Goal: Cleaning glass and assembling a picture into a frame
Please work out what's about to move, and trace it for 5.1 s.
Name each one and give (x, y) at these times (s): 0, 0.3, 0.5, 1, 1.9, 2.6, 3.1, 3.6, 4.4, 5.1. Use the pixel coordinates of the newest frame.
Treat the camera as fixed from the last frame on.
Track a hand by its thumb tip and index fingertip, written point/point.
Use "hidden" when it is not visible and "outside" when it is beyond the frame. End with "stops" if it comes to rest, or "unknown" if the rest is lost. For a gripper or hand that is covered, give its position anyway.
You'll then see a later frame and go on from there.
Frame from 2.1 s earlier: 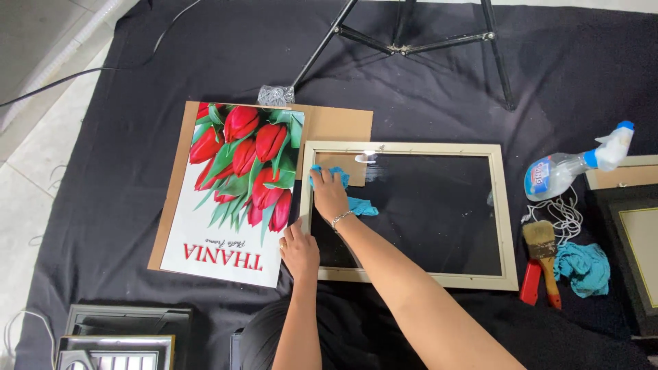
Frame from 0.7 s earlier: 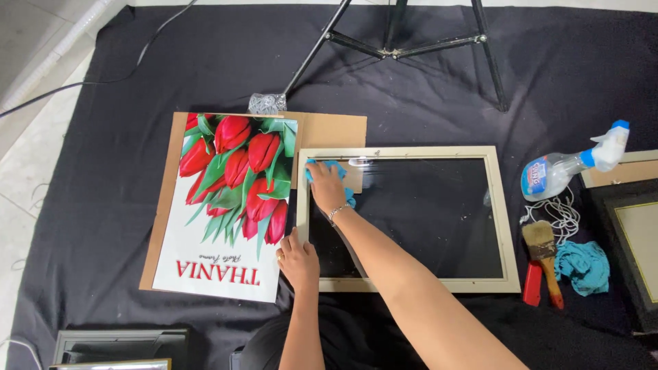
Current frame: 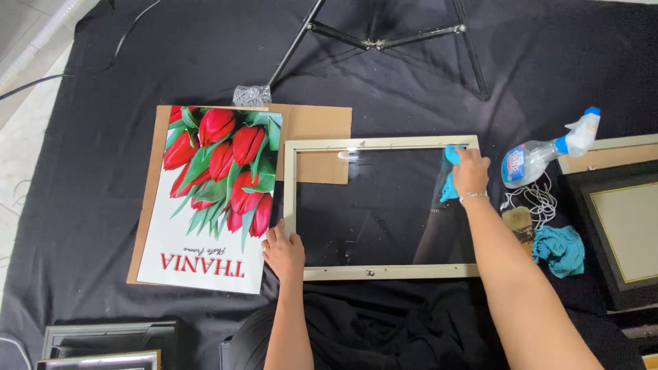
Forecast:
blue cleaning cloth: (452, 172) (414, 169) (362, 169) (324, 178) (434, 182) (410, 178) (309, 185) (390, 189) (343, 202) (436, 214)
right hand: (458, 167)/(457, 152) (412, 162)/(415, 153) (348, 164)/(352, 151) (319, 165)/(314, 154) (436, 165)/(441, 154) (408, 160)/(417, 155) (299, 168)/(306, 161) (389, 176)/(393, 162) (332, 191)/(334, 178) (441, 205)/(445, 189)

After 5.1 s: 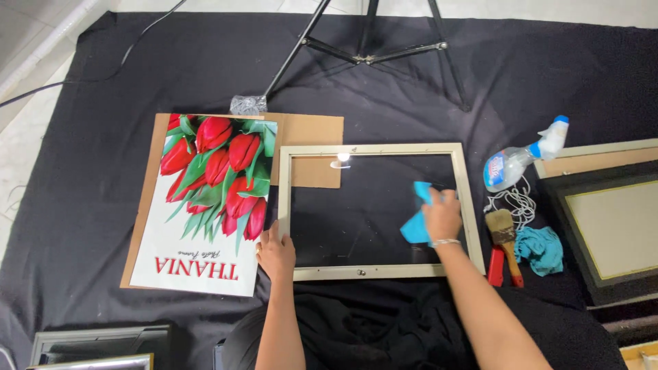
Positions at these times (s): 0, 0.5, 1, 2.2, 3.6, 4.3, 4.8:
blue cleaning cloth: (423, 216) (394, 229) (314, 239) (321, 242) (324, 241) (460, 247) (359, 245)
right hand: (426, 207)/(430, 191) (381, 216)/(388, 203) (302, 233)/(295, 221) (294, 238)/(297, 226) (295, 240)/(291, 236) (458, 244)/(454, 236) (336, 251)/(332, 245)

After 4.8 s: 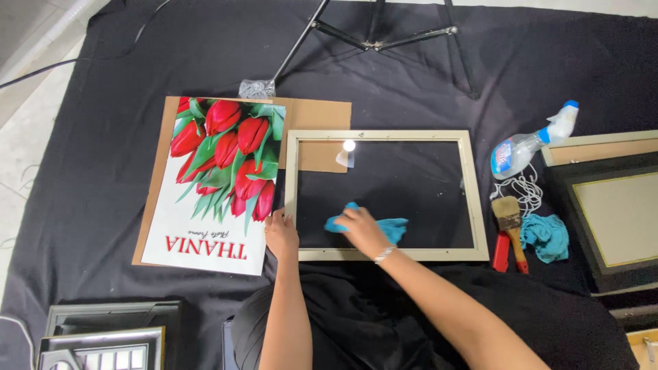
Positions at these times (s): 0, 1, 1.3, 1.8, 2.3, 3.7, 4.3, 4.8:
blue cleaning cloth: (365, 225) (463, 237) (430, 224) (334, 228) (405, 230) (338, 229) (330, 229) (417, 226)
right hand: (342, 231)/(338, 224) (457, 230)/(457, 221) (408, 228)/(405, 223) (302, 224)/(302, 224) (400, 226)/(399, 232) (320, 229)/(327, 234) (304, 231)/(308, 236) (404, 228)/(405, 235)

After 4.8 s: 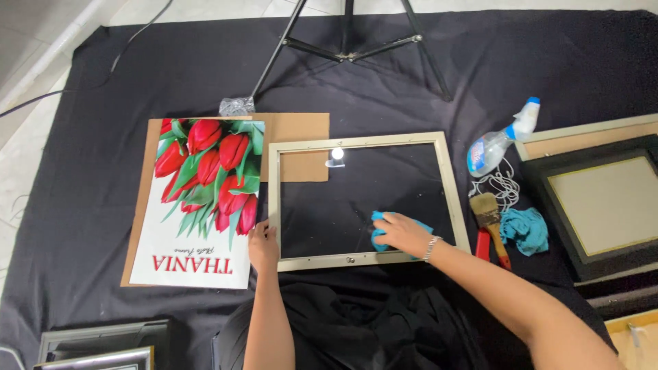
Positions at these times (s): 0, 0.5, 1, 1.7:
blue cleaning cloth: (395, 231) (450, 231) (450, 233) (359, 233)
right hand: (382, 234)/(383, 241) (444, 227)/(454, 236) (445, 237)/(443, 235) (333, 245)/(331, 238)

